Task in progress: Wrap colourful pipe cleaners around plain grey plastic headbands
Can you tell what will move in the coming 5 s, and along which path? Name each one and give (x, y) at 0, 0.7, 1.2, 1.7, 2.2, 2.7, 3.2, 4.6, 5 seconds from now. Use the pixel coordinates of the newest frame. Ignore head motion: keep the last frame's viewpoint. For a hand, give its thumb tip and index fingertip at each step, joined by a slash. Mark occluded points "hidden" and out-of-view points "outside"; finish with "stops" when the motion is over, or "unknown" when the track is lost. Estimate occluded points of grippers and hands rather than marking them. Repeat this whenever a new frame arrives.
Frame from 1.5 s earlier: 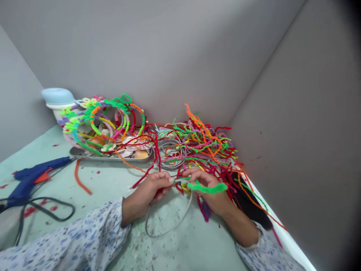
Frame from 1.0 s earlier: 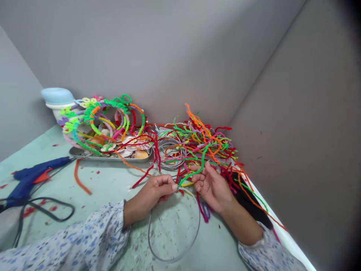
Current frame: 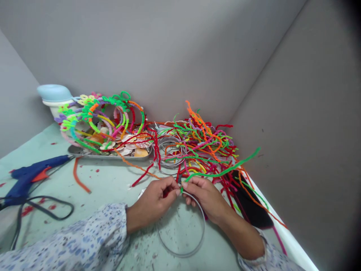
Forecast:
grey plastic headband: (189, 254) (187, 258) (186, 258) (187, 246) (186, 246) (186, 247) (185, 245) (185, 246) (186, 249)
green pipe cleaner: (221, 175) (221, 175) (226, 197) (218, 224) (206, 228) (201, 229) (193, 229) (199, 227) (200, 227)
right hand: (182, 182)/(184, 192) (183, 183)/(188, 195) (183, 186)/(188, 198) (183, 184)/(182, 187) (182, 191)/(179, 193) (182, 194)/(178, 196) (183, 195)/(179, 199) (184, 190)/(184, 193) (185, 192)/(184, 194)

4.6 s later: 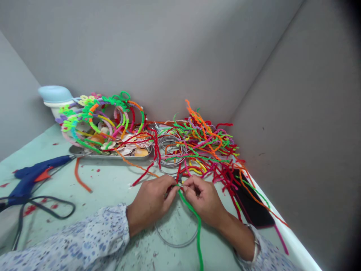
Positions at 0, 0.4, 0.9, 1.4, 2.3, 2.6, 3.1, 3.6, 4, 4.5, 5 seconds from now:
grey plastic headband: (186, 245) (186, 247) (187, 247) (192, 224) (191, 225) (190, 224) hidden hidden hidden hidden hidden
green pipe cleaner: (199, 226) (200, 225) (202, 226) (204, 218) (205, 205) (204, 201) (194, 197) (192, 193) (191, 196) (190, 199) (192, 200)
short red pipe cleaner: hidden hidden hidden (169, 179) (174, 179) (175, 179) (164, 196) (161, 196) (162, 196) (157, 208) (155, 209)
left hand: (177, 189)/(175, 191) (177, 190)/(174, 194) (177, 190)/(174, 194) (166, 167)/(173, 173) (171, 170)/(172, 184) (173, 174)/(168, 185) (180, 179)/(175, 189) (174, 183)/(174, 186) (176, 181)/(176, 185) (180, 185)/(176, 190) (176, 185)/(173, 192)
right hand: (185, 189)/(184, 191) (185, 190)/(184, 193) (184, 191)/(185, 193) (193, 176)/(193, 179) (191, 174)/(188, 177) (190, 175)/(186, 175) (187, 180)/(183, 181) (190, 176)/(185, 178) (186, 178)/(184, 181) (184, 182)/(182, 186) (184, 182)/(182, 187)

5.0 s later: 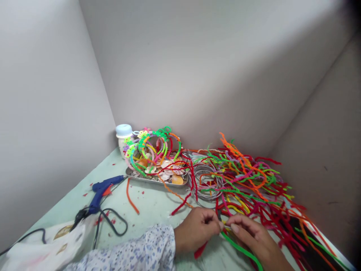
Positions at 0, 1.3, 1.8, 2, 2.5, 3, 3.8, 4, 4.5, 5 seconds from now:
grey plastic headband: hidden hidden hidden hidden hidden outside (244, 268) (246, 266) (218, 227) (192, 230)
green pipe cleaner: (244, 251) (241, 250) (239, 247) (236, 244) (242, 237) (250, 240) (254, 244) (255, 239) (239, 196) (192, 220)
short red pipe cleaner: (201, 250) (201, 251) (201, 249) (202, 249) (200, 240) (200, 234) (200, 227) (199, 222) (209, 236) (216, 231)
left hand: (222, 226)/(218, 233) (222, 227)/(218, 234) (221, 226)/(218, 232) (220, 225)/(218, 232) (216, 213)/(213, 221) (217, 209)/(212, 219) (215, 206)/(217, 208) (211, 202)/(212, 206) (221, 210)/(220, 218) (218, 207)/(215, 208)
right hand: (231, 224)/(226, 228) (231, 223)/(225, 226) (231, 222)/(227, 225) (231, 222)/(226, 224) (234, 218)/(227, 216) (236, 217)/(229, 212) (241, 214)/(234, 209) (253, 209)/(241, 203) (227, 225)/(222, 216) (226, 230)/(224, 226)

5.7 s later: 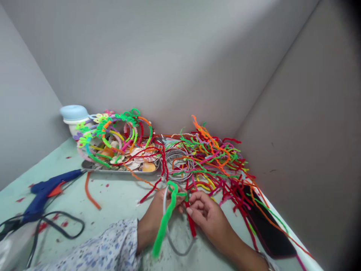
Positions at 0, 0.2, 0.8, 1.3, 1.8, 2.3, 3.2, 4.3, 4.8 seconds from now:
grey plastic headband: (167, 228) (169, 224) (180, 223) (201, 220) (219, 215) (219, 209) (223, 202) (234, 201) (248, 225)
green pipe cleaner: (168, 212) (179, 216) (190, 190) (205, 169) (207, 165) (199, 164) (191, 163) (184, 194) (178, 177)
short red pipe cleaner: (191, 222) (192, 222) (196, 228) (201, 233) (203, 233) (205, 232) (207, 235) (209, 235) (210, 228)
left hand: (185, 196)/(184, 196) (187, 195)/(186, 197) (191, 197)/(188, 201) (186, 202)/(186, 200) (187, 202)/(187, 203) (185, 206)/(187, 201) (189, 209)/(187, 200) (193, 203)/(190, 184) (178, 185)/(176, 171)
right hand: (187, 208)/(189, 205) (187, 207)/(188, 205) (187, 211)/(187, 210) (187, 211)/(188, 213) (187, 215)/(190, 215) (190, 212)/(191, 212) (189, 218)/(191, 217) (192, 221)/(191, 216) (196, 213)/(194, 209)

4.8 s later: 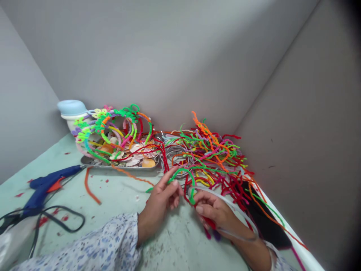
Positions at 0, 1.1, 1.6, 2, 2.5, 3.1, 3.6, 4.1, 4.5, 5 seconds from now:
grey plastic headband: (247, 218) (195, 220) (198, 231) (214, 233) (201, 229) (185, 229) (169, 230) (166, 236) (151, 229) (146, 219)
green pipe cleaner: (178, 172) (187, 170) (191, 175) (191, 175) (191, 174) (190, 176) (190, 176) (189, 177) stops
short red pipe cleaner: (209, 221) (187, 219) (189, 225) (188, 223) (187, 225) (188, 231) (187, 232) (187, 236) stops
left hand: (178, 180)/(175, 167) (189, 197)/(189, 200) (191, 202)/(193, 207) (198, 206)/(191, 206) (198, 208)/(193, 209) (198, 215)/(193, 214) (196, 215)/(192, 214) (197, 222)/(194, 218) stops
right hand: (196, 207)/(194, 203) (188, 204)/(188, 202) (191, 198)/(191, 199) (193, 195)/(193, 201) (194, 196)/(192, 201) (194, 200)/(193, 204) (194, 201)/(192, 205) (195, 205)/(191, 209) (197, 207)/(193, 211) (197, 209)/(194, 212)

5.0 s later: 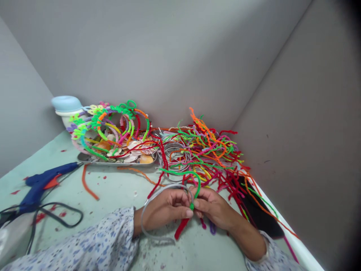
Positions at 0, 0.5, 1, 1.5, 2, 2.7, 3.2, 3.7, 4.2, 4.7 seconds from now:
grey plastic headband: (143, 212) (144, 203) (143, 207) (144, 205) (142, 209) (148, 214) (185, 216) (205, 216) (234, 232) (226, 228)
green pipe cleaner: (186, 173) (186, 172) (187, 172) (186, 172) (186, 172) (173, 165) (172, 167) (173, 171) (195, 171) (193, 199)
short red pipe cleaner: (182, 227) (181, 227) (181, 229) (183, 230) (183, 233) (184, 217) (181, 217) (181, 222) (176, 218) (174, 214)
left hand: (196, 215)/(189, 212) (195, 216)/(188, 211) (194, 218)/(187, 213) (195, 223)/(188, 217) (197, 233)/(191, 226) (195, 210)/(189, 209) (199, 206)/(186, 205) (194, 210)/(194, 211) (191, 199)/(191, 204) (191, 200)/(186, 208)
right hand: (194, 202)/(191, 205) (196, 201)/(192, 203) (195, 201)/(190, 204) (198, 205)/(192, 208) (197, 206)/(192, 207) (190, 198)/(191, 194) (190, 193)/(191, 191) (189, 196)/(191, 194) (191, 194)/(192, 192) (190, 198)/(192, 196)

